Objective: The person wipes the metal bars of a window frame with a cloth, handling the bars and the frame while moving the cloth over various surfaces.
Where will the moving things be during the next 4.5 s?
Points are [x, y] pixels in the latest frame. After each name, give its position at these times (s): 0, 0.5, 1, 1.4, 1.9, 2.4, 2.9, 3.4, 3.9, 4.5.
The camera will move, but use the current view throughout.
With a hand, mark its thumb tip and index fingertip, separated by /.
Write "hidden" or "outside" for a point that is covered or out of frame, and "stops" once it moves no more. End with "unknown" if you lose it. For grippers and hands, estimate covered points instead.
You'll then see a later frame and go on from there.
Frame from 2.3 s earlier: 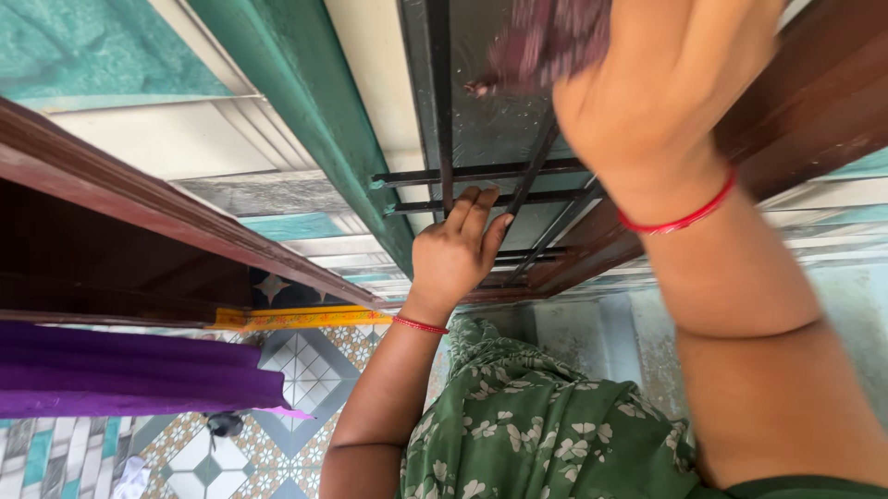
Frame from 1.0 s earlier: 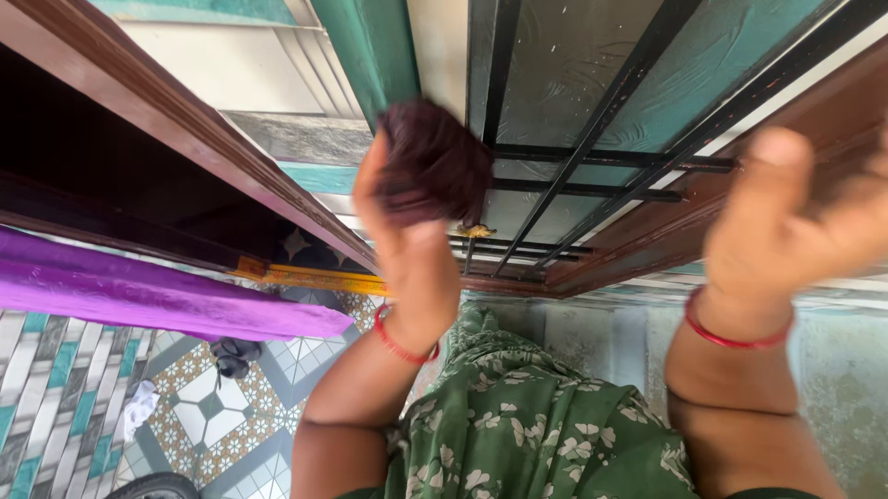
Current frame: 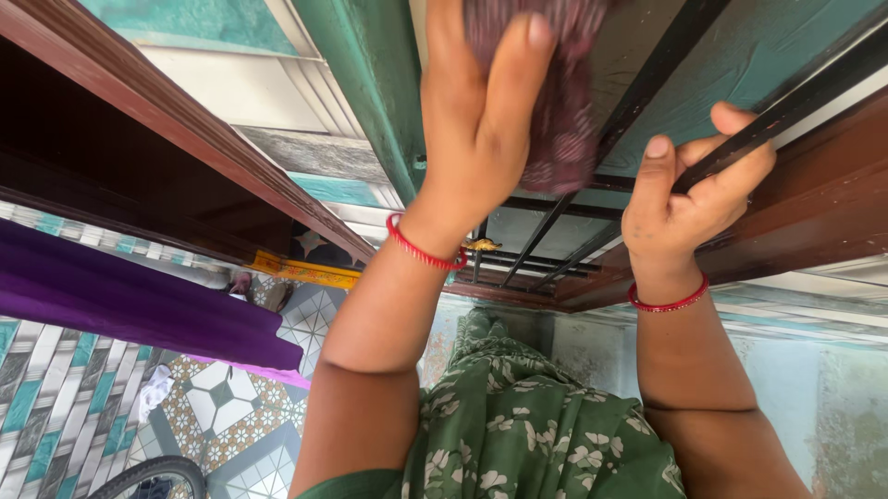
dark maroon cloth: [558, 90] [517, 150] [520, 134] [516, 167] [482, 181] [478, 197] [445, 238] [548, 214] [519, 233] [601, 138]
left hand: [527, 48]/[514, 10] [520, 107]/[479, 88] [518, 17]/outside [498, 171]/[465, 134] [445, 243]/[453, 224] [454, 194]/[454, 164] [457, 256]/[458, 229] [538, 235]/[539, 197] [510, 256]/[511, 235] [640, 187]/[607, 132]
right hand: [664, 137]/[725, 118] [645, 142]/[718, 116] [649, 148]/[740, 113] [650, 150]/[745, 119] [649, 156]/[757, 129] [663, 160]/[760, 143] [661, 168]/[765, 152] [655, 163]/[768, 151] [663, 158]/[784, 150] [675, 156]/[771, 118]

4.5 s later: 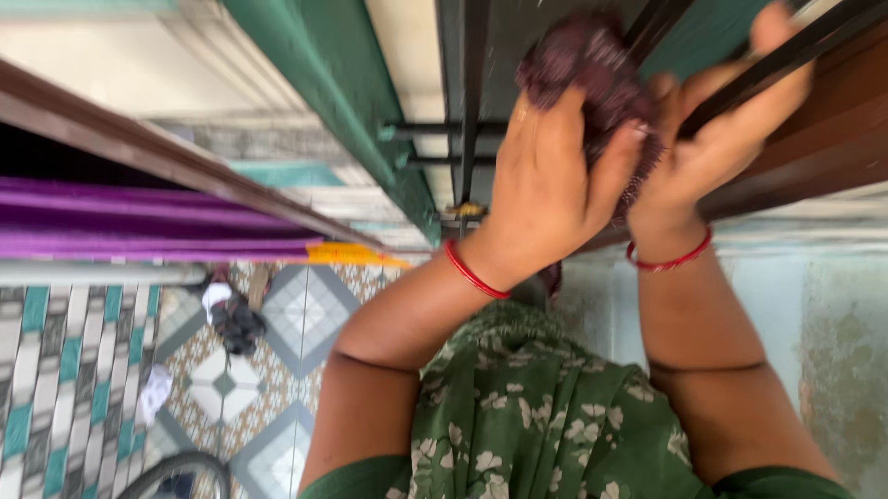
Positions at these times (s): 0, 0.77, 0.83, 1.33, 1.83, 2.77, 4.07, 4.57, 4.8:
dark maroon cloth: [594, 90] [702, 53] [710, 53] [602, 108] [560, 126] [469, 166] hidden [469, 30] [450, 86]
left hand: [642, 140]/[599, 83] outside outside [651, 104]/[600, 97] unknown
right hand: [675, 98]/[782, 41] [657, 108]/[751, 54] [656, 106]/[752, 52] [660, 89]/[774, 37] [657, 105]/[758, 51] [656, 99]/[773, 38] [642, 117]/[762, 72] [647, 118]/[765, 71] [649, 115]/[771, 69]

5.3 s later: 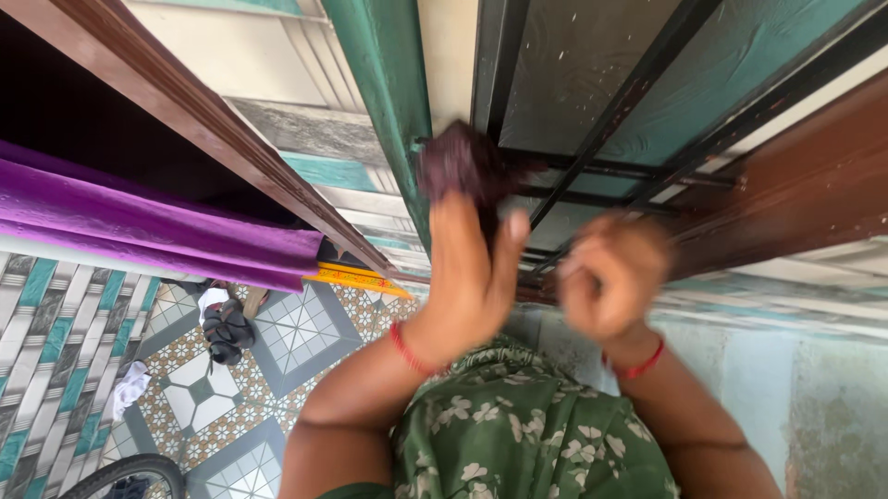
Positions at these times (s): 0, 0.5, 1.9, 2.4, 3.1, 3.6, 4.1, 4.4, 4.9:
dark maroon cloth: [465, 169] [609, 332] [754, 103] [665, 149] [734, 246] [627, 211] [640, 324] [624, 215] [785, 169]
left hand: [522, 214]/[497, 182] [528, 283]/[552, 262] [466, 67]/[478, 82] [480, 105]/[464, 127] [471, 112]/[437, 103] [481, 95]/[446, 86] [496, 133]/[453, 106] [522, 106]/[485, 74] [583, 181]/[580, 149]
right hand: [567, 268]/[599, 239] [615, 386]/[617, 377] outside [664, 154]/[733, 134] [714, 243]/[737, 225] [603, 213]/[625, 203] [574, 269]/[598, 253] [571, 200]/[622, 216] [768, 166]/[836, 157]

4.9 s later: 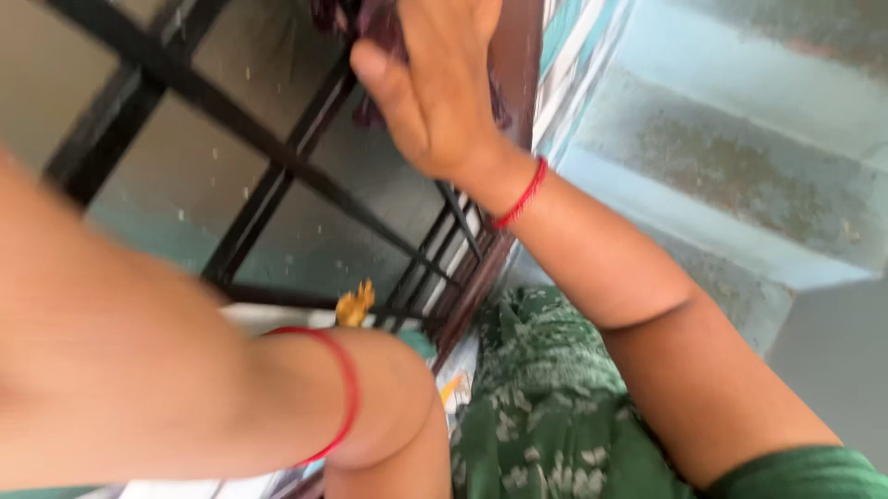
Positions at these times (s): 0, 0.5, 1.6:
dark maroon cloth: [377, 35] hidden [579, 288]
left hand: [243, 389]/[162, 424] [580, 318]/[597, 306] [550, 337]/[541, 308]

